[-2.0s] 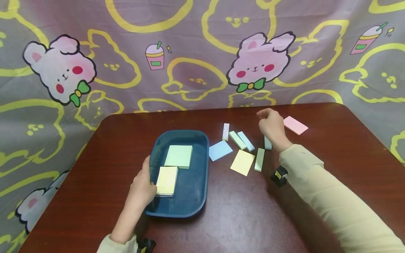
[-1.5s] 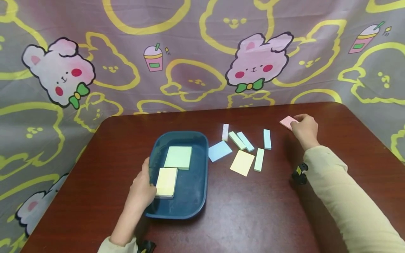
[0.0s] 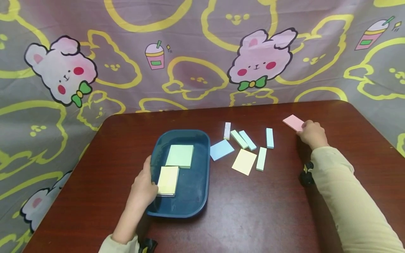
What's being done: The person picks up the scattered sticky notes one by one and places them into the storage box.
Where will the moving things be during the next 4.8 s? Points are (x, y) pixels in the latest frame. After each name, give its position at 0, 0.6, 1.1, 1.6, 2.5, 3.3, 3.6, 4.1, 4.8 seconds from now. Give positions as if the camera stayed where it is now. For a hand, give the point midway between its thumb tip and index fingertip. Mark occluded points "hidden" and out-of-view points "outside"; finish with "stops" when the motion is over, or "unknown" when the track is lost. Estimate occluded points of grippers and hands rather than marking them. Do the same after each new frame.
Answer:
pink sticky note pad: (296, 124) (297, 125) (297, 125) (295, 124) (289, 122) (236, 115) (212, 133) (190, 158) (176, 177)
right hand: (302, 130) (304, 130) (303, 133) (304, 130) (298, 121) (244, 115) (221, 131) (198, 157) (183, 176)

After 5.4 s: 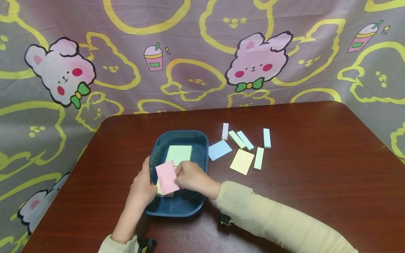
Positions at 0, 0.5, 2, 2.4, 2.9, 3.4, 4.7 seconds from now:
right hand: (176, 180) (172, 182) (169, 188) (170, 182) (170, 183) (177, 167) (247, 161)

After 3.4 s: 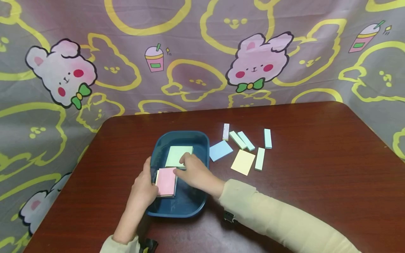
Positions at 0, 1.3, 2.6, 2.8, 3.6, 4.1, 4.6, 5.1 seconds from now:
yellow sticky note pad: (243, 162) (243, 162) (243, 163) (243, 163) (242, 162) (241, 161) (238, 155) (224, 139)
right hand: (177, 167) (248, 162) (248, 162) (248, 162) (247, 165) (247, 161) (243, 151) (231, 136)

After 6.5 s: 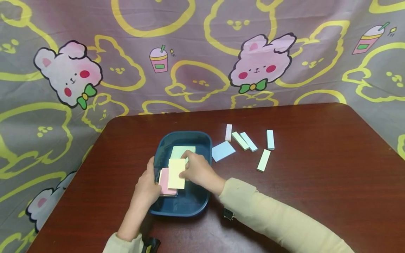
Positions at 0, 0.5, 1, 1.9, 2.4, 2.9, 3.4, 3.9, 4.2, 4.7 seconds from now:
yellow sticky note pad: (177, 174) (171, 178) (169, 180) stops
right hand: (179, 168) (174, 174) (171, 175) (170, 176) (172, 172) (180, 158) (205, 139) (223, 144) (224, 148) (224, 150)

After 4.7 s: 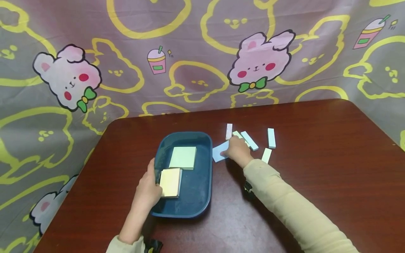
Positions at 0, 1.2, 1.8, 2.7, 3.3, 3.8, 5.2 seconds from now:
blue sticky note pad: (223, 151) (223, 148) (224, 138) (196, 139) (175, 169) (171, 179) (169, 182)
right hand: (225, 150) (232, 143) (235, 131) (204, 128) (177, 156) (172, 166) (173, 176)

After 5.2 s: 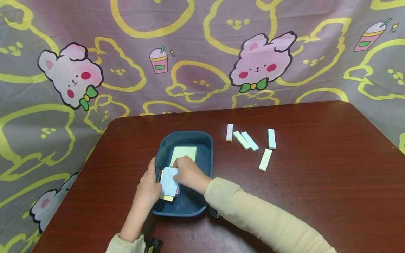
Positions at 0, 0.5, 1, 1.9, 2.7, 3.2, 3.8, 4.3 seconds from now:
right hand: (174, 175) (170, 181) (171, 185) (171, 183) (169, 180) (199, 152) (256, 149) (266, 156)

